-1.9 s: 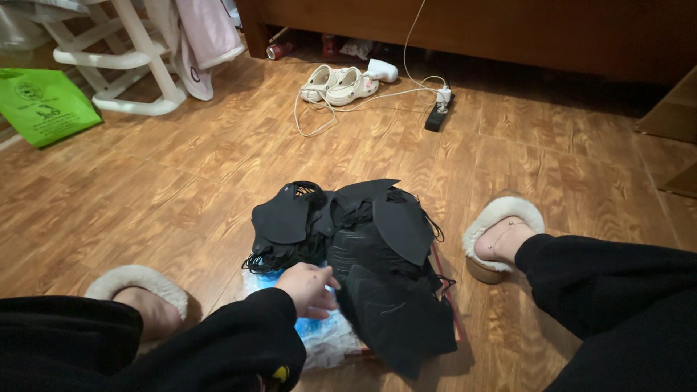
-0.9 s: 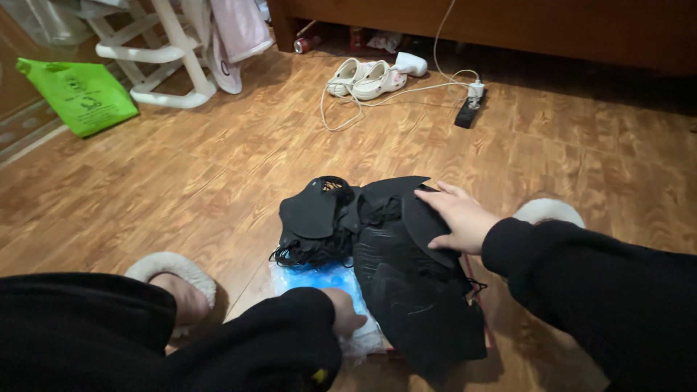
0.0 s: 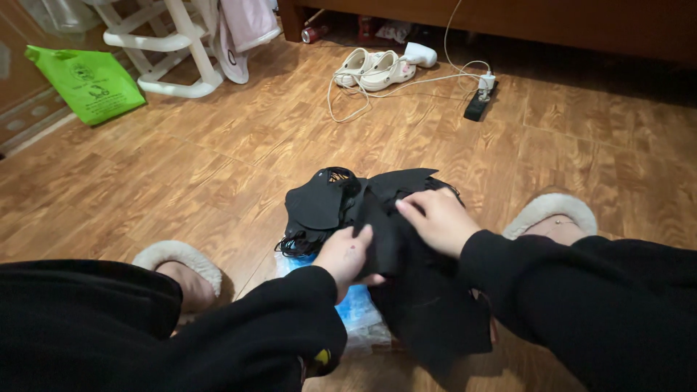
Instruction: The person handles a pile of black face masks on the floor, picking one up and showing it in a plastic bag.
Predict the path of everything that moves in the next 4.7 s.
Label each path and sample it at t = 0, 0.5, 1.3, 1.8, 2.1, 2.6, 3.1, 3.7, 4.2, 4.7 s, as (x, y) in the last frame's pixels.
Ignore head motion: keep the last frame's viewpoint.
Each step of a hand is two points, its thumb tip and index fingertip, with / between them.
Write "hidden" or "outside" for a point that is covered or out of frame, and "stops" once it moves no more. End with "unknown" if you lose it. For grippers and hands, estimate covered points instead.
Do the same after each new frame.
stack of black face masks: (380, 234) (355, 225) (349, 216) (369, 219) (369, 218) (389, 216) (405, 222) (406, 224) (354, 197) (352, 202)
black face mask: hidden hidden (428, 222) (426, 221) (440, 185) (404, 216) hidden hidden hidden hidden
left hand: (370, 224)/(375, 234) (341, 220)/(351, 234) (338, 210)/(345, 221) (358, 206)/(361, 212) (358, 199)/(361, 204) (354, 182)/(399, 205) (397, 198)/(406, 214) (398, 203)/(399, 214) (334, 186)/(342, 195) (332, 193)/(339, 200)
right hand: (399, 209)/(400, 209) (387, 225)/(399, 212) (447, 224)/(466, 215) (437, 222)/(442, 202) (461, 173)/(472, 163) (416, 201)/(417, 183) (415, 206)/(413, 184) (412, 210)/(415, 190) (421, 221)/(436, 203) (434, 239)/(449, 198)

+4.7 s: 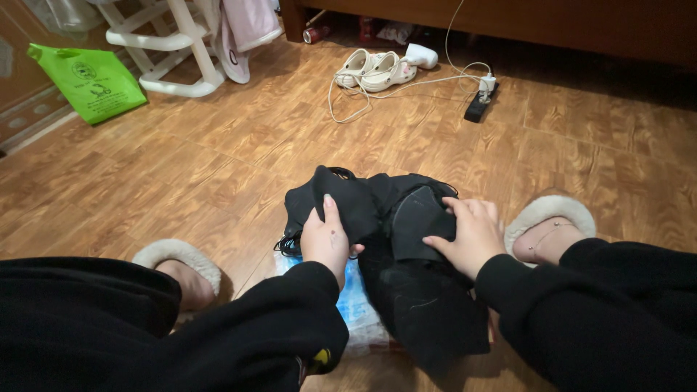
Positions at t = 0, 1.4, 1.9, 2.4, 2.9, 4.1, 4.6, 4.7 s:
stack of black face masks: (346, 205) (400, 215) (401, 217) (400, 218) (396, 219) (333, 206) stops
black face mask: (420, 224) (404, 215) hidden hidden hidden hidden hidden hidden
left hand: (326, 195)/(334, 202) (400, 200)/(402, 211) (406, 209)/(404, 216) (399, 210)/(400, 220) (390, 197)/(391, 214) (313, 199)/(328, 208) stops
right hand: (430, 241)/(445, 200) (410, 201)/(412, 178) (409, 206)/(413, 183) (405, 210)/(407, 181) (405, 220)/(405, 196) (406, 315)/(382, 254) (407, 312)/(390, 256) (407, 312)/(391, 258)

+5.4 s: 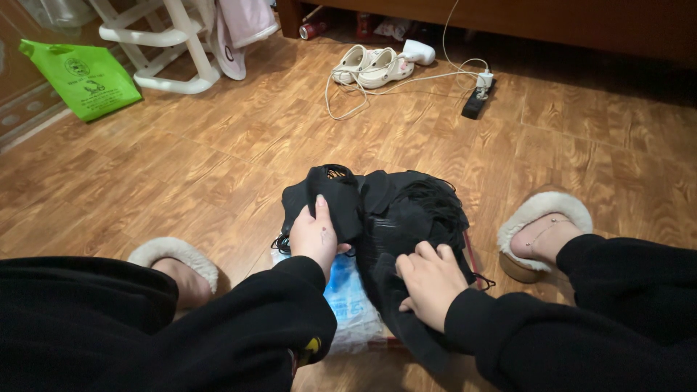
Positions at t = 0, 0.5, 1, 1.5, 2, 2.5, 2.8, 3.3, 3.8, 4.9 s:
stack of black face masks: (335, 205) (334, 206) (334, 207) (338, 208) (350, 208) (388, 214) (403, 217) (406, 219) (402, 218) (349, 210)
black face mask: (401, 283) (419, 265) (428, 238) (427, 241) (429, 206) (412, 215) (409, 217) hidden hidden hidden
left hand: (317, 197)/(332, 208) (317, 197)/(322, 208) (319, 198)/(323, 208) (323, 200)/(331, 212) (338, 194)/(345, 206) (370, 177)/(397, 203) (404, 203)/(402, 215) (400, 208)/(401, 216) (404, 216)/(403, 236) (337, 196)/(344, 210)
right hand: (405, 304)/(402, 272) (410, 263)/(423, 255) (444, 216)/(467, 194) (426, 245)/(448, 220) (445, 178)/(448, 177) (416, 189)/(420, 179) (413, 191)/(418, 181) (407, 193)/(416, 177) (393, 207)/(392, 179) (437, 234)/(462, 206)

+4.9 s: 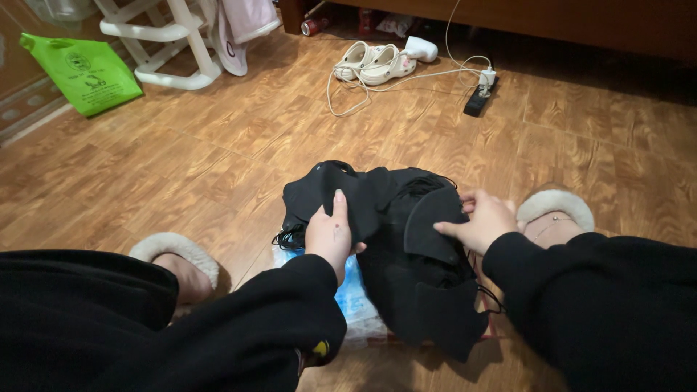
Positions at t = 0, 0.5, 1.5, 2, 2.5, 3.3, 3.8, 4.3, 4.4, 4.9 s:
stack of black face masks: (351, 205) (362, 207) (405, 210) (406, 208) (406, 205) (346, 191) (350, 197) (353, 200) stops
black face mask: (432, 226) (431, 193) (409, 210) hidden hidden hidden hidden hidden hidden hidden
left hand: (339, 190)/(345, 205) (352, 190)/(356, 206) (396, 186)/(408, 208) (412, 213)/(408, 218) (413, 215)/(407, 220) (335, 173)/(340, 193) (333, 181)/(349, 203) (337, 184)/(353, 205) (336, 184)/(352, 207) (340, 189)/(357, 211)
right hand: (438, 229)/(463, 202) (453, 178)/(461, 171) (410, 191)/(410, 173) (398, 188)/(416, 164) (389, 199)/(400, 178) (393, 250)/(408, 225) (422, 329)/(386, 283) (429, 345)/(382, 297) (428, 342)/(380, 301) (419, 349)/(385, 315)

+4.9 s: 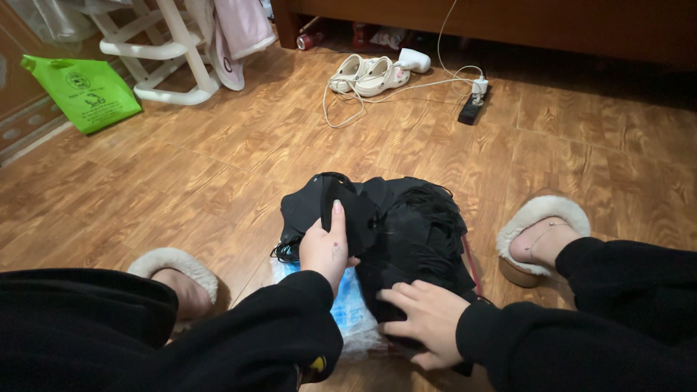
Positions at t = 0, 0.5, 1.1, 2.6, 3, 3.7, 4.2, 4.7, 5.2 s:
stack of black face masks: (351, 215) (350, 216) (351, 220) (393, 221) (397, 225) (401, 215) (399, 214) (371, 208) (320, 211)
black face mask: (403, 311) (405, 307) (422, 212) (407, 219) hidden hidden hidden hidden hidden
left hand: (335, 203)/(352, 224) (333, 202)/(348, 223) (331, 198)/(335, 222) (377, 187)/(392, 217) (405, 212)/(401, 226) (406, 227)/(398, 231) (399, 226)/(395, 228) (363, 194)/(353, 213) (302, 196)/(319, 208)
right hand: (418, 361)/(383, 327) (403, 334)/(402, 326) (457, 181)/(449, 187) (412, 196)/(419, 184) (404, 205)/(409, 188) (388, 216)/(404, 177) (387, 220)/(402, 176) (402, 213)/(413, 192) (402, 320)/(383, 265)

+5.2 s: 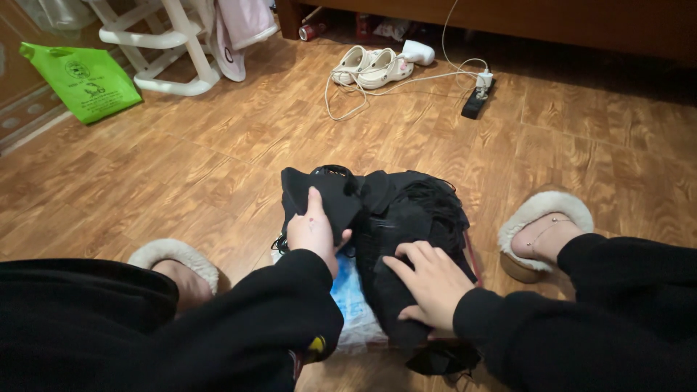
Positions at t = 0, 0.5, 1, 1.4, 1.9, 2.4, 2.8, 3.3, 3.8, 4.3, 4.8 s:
stack of black face masks: (323, 204) (330, 204) (335, 205) (339, 205) (347, 201) (377, 203) (405, 210) (398, 213) (398, 219) (392, 208) (336, 198)
black face mask: (401, 294) (399, 292) (397, 292) (395, 290) (413, 239) (409, 204) (409, 210) hidden hidden hidden hidden
left hand: (306, 188)/(323, 201) (316, 190)/(335, 203) (324, 190)/(342, 202) (327, 191)/(345, 205) (345, 189)/(345, 208) (360, 170)/(396, 201) (394, 183)/(409, 210) (409, 204)/(406, 220) (404, 215)/(400, 238) (389, 193)/(390, 220) (329, 177)/(332, 199)
right hand: (404, 315)/(387, 259) (405, 311)/(387, 263) (405, 306)/(388, 270) (406, 305)/(383, 266) (413, 222)/(419, 216) (416, 191)/(419, 169) (406, 195)/(405, 170) (408, 195)/(404, 178) (392, 208)/(384, 182) (409, 216)/(415, 188) (393, 283)/(397, 241)

